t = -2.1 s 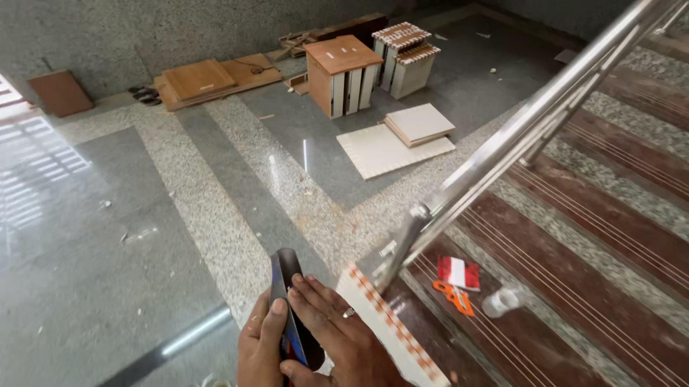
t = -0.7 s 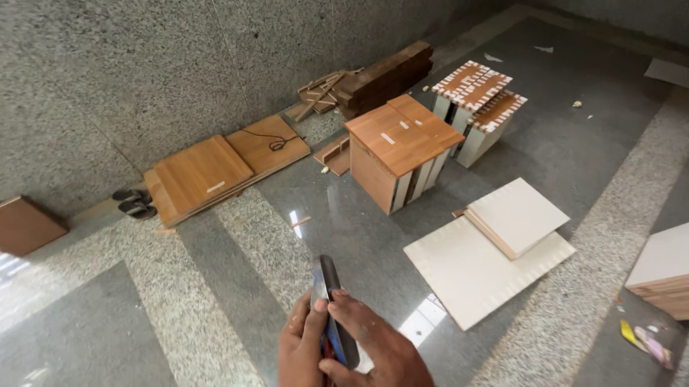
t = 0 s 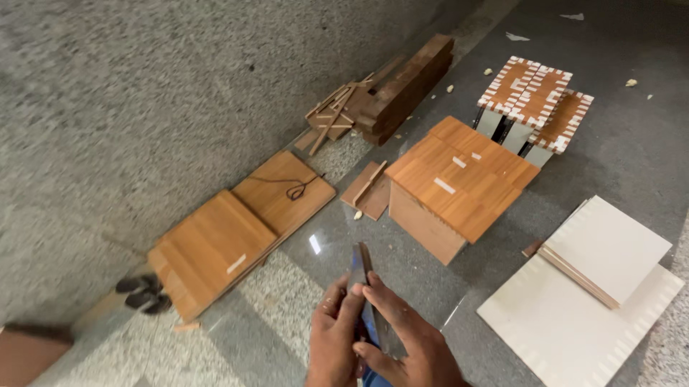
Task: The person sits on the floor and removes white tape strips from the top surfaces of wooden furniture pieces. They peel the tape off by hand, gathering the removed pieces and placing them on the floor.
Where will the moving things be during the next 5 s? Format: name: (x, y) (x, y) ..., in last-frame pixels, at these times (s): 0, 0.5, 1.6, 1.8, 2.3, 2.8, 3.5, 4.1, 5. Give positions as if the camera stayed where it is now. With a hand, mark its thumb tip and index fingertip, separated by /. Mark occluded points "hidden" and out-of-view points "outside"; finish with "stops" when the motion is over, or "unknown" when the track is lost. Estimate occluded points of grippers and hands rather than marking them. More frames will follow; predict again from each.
blue and red hand plane: (366, 301) (306, 137) (374, 34) (407, 30) (434, 39) (434, 124) (442, 168) (433, 195) (430, 164)
wooden drawer with plain front: (487, 151) (487, 151) (487, 151) (487, 151) (487, 151) (487, 151) (487, 151) (487, 151) (455, 153)
left hand: (357, 286)/(366, 276) (306, 148)/(315, 146) (374, 48)/(379, 49) (402, 43)/(411, 41) (419, 46)/(438, 44) (448, 62)/(455, 73) (450, 103)/(452, 114) (431, 137)/(434, 147) (456, 158)/(453, 165)
right hand: (360, 344)/(369, 286) (294, 146)/(308, 119) (371, 26)/(390, 35) (403, 27)/(420, 39) (432, 36)/(436, 48) (435, 125)/(437, 134) (437, 168)/(450, 176) (436, 193)/(434, 200) (430, 144)/(437, 153)

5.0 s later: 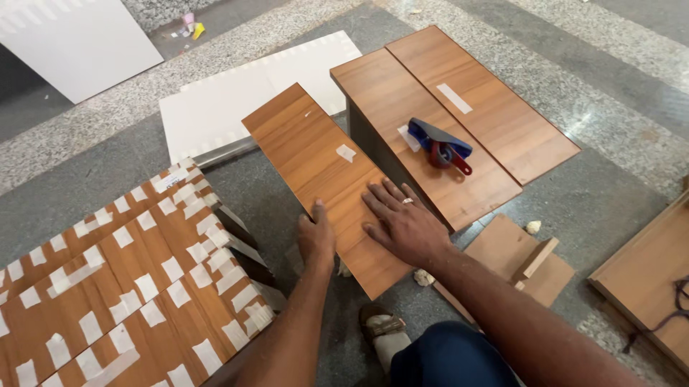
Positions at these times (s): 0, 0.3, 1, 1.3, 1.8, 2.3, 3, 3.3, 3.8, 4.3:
wooden drawer with tape-edged front: (162, 344) (162, 344) (162, 344) (162, 344) (117, 385) outside outside outside outside outside
left hand: (318, 200)/(318, 218) (321, 197)/(318, 216) (288, 346)/(288, 325) outside outside outside outside outside/(214, 363) (260, 385)/(225, 347) outside/(222, 341)
right hand: (367, 229)/(368, 194) (370, 226)/(371, 195) (358, 229)/(359, 197) (264, 266)/(271, 244) (250, 263)/(255, 284) (268, 299)/(288, 269) (247, 346)/(242, 343) (249, 356)/(241, 344) (250, 364)/(240, 351) outside/(271, 380)

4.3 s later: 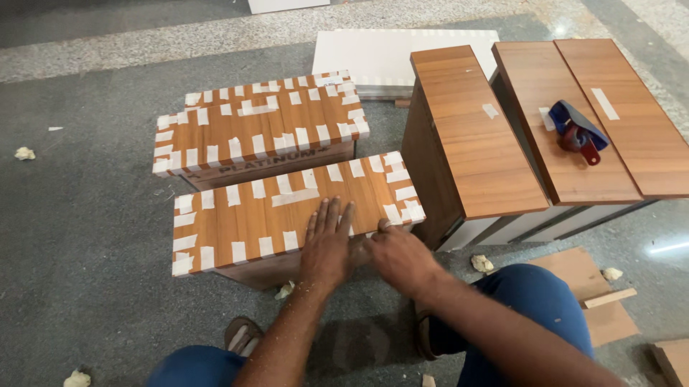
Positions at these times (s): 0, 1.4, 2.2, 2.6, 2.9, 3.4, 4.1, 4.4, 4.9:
wad of peeled white tape: hidden (387, 258) hidden hidden hidden hidden hidden hidden (412, 211)
left hand: (363, 248)/(350, 200) (353, 229)/(343, 198) (288, 224)/(262, 198) (287, 224)/(262, 199) (292, 224)/(275, 201) (376, 212)/(376, 207) (375, 208)/(375, 205) (377, 211)/(376, 209) (395, 218)/(388, 220)
right hand: (378, 254)/(371, 245) (380, 257)/(379, 268) (407, 186)/(429, 153) (402, 199)/(409, 173) (414, 197)/(410, 187) (409, 208)/(414, 203) (407, 213)/(410, 206) (409, 214)/(412, 208) (417, 213)/(418, 207)

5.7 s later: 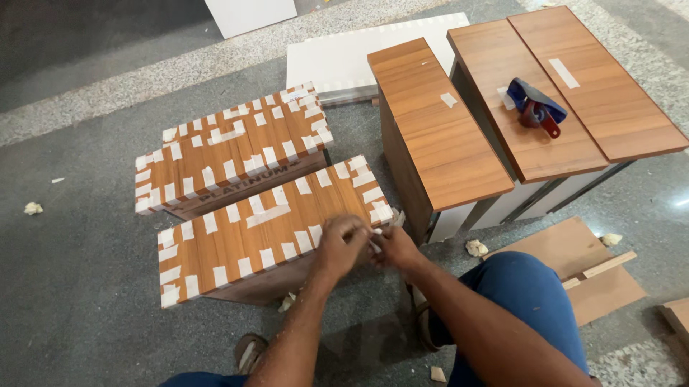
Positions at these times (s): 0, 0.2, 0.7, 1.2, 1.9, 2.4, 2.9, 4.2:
wad of peeled white tape: (377, 236) (375, 237) (382, 240) (395, 232) (385, 227) (383, 222) (396, 192) (382, 240)
left hand: (368, 233)/(367, 232) (363, 209)/(361, 207) (374, 208)/(372, 205) (383, 213)/(379, 212) (362, 218)/(363, 214) (356, 217)/(358, 216) (360, 215)/(362, 210) (303, 223)/(303, 222)
right hand: (372, 233)/(370, 244) (379, 241)/(381, 248) (380, 231)/(374, 223) (395, 210)/(385, 226) (385, 226)/(381, 220) (393, 226)/(390, 222) (401, 200)/(389, 197) (383, 219)/(377, 218)

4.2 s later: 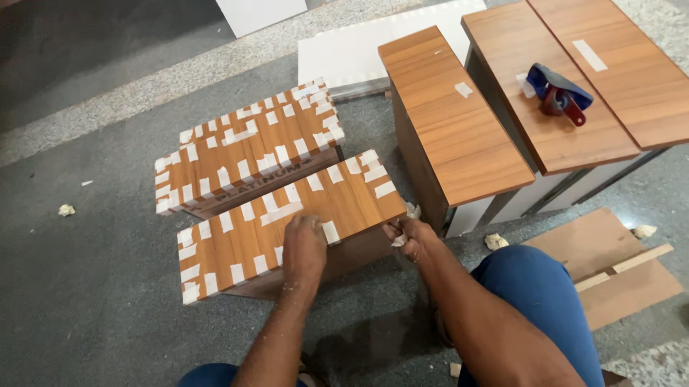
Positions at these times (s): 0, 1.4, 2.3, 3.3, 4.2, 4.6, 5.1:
wooden drawer with tape-edged front: (289, 227) (286, 229) (274, 230) (281, 225) (284, 222) stops
wad of peeled white tape: (399, 239) (342, 250) hidden (360, 259) (332, 275) (338, 272) (326, 259)
left hand: (318, 223)/(319, 222) (307, 245)/(309, 243) (308, 235)/(301, 230) (296, 243)/(294, 239) (304, 255)/(300, 253) (308, 268)/(305, 261) (264, 250)/(265, 246)
right hand: (400, 217)/(394, 216) (340, 255)/(338, 264) (318, 284)/(331, 279) (362, 269)/(363, 267) (318, 252)/(327, 272) (321, 251)/(315, 255) (318, 252)/(317, 256)

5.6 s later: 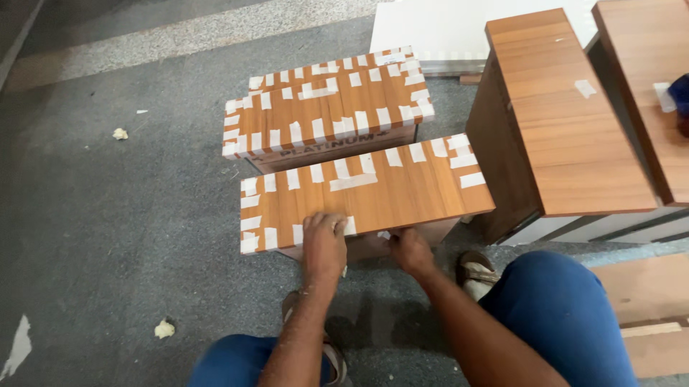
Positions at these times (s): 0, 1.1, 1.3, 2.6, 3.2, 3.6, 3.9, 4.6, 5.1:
wad of peeled white tape: (384, 235) (365, 238) (362, 236) (352, 266) (337, 268) (334, 261) (335, 265) (327, 256) (320, 261)
left hand: (343, 222)/(342, 219) (318, 229)/(315, 221) (312, 223)/(309, 218) (338, 263)/(332, 255) (294, 221)/(291, 218) (296, 223)/(293, 224) (306, 230)/(298, 232) (314, 270)/(317, 263) (308, 261)/(307, 258)
right hand: (389, 241)/(396, 229) (364, 236)/(364, 236) (360, 233)/(364, 233) (332, 240)/(329, 255) (329, 243)/(323, 243) (323, 238)/(322, 242) (323, 239)/(323, 245) (317, 243)/(313, 246) (316, 246)/(316, 247)

